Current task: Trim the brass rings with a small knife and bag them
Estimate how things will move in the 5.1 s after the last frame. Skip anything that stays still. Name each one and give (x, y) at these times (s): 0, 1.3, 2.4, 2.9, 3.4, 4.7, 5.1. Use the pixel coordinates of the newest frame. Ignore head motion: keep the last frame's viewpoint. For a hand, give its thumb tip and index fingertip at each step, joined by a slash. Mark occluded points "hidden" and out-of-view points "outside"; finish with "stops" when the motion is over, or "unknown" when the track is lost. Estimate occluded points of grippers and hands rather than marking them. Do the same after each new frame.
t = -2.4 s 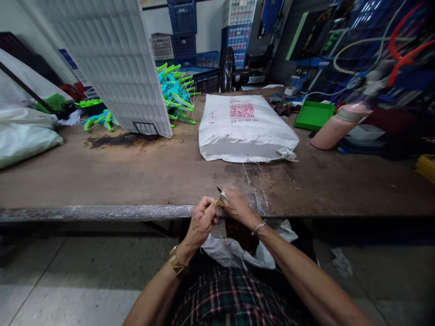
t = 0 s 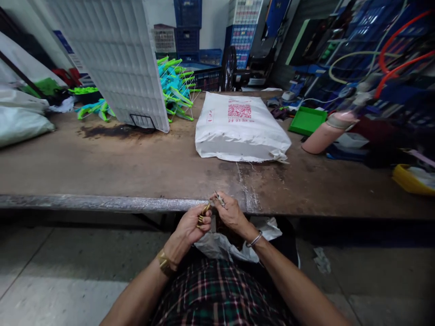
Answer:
small knife: (220, 199) (239, 183) (287, 161) (283, 158) (289, 162) (274, 164) (271, 160)
bunch of brass rings: (204, 214) (217, 238) hidden hidden hidden hidden hidden
left hand: (208, 206)/(207, 208) (224, 233)/(219, 235) (223, 224)/(224, 222) (226, 232)/(226, 224) unknown
right hand: (213, 199)/(212, 204) (243, 188)/(239, 185) (284, 163)/(285, 159) (279, 157)/(280, 162) (286, 161)/(282, 168) (269, 166)/(266, 164) (267, 165)/(267, 166)

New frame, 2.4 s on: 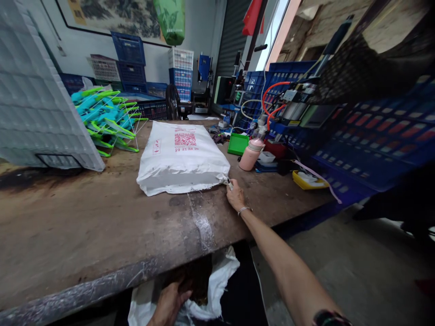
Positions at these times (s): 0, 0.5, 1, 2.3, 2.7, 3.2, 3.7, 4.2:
small knife: (230, 184) (227, 181) (231, 185) (220, 189) (217, 186) (228, 184) (231, 179) (239, 190)
left hand: (184, 277)/(184, 272) (188, 287)/(188, 273) unknown
right hand: (228, 187)/(228, 182) (223, 181)/(226, 185) (229, 185)/(228, 191) (216, 193)/(215, 191) (215, 191)/(215, 193) (223, 190)/(226, 190) (225, 186)/(227, 184) (229, 185)/(230, 185)

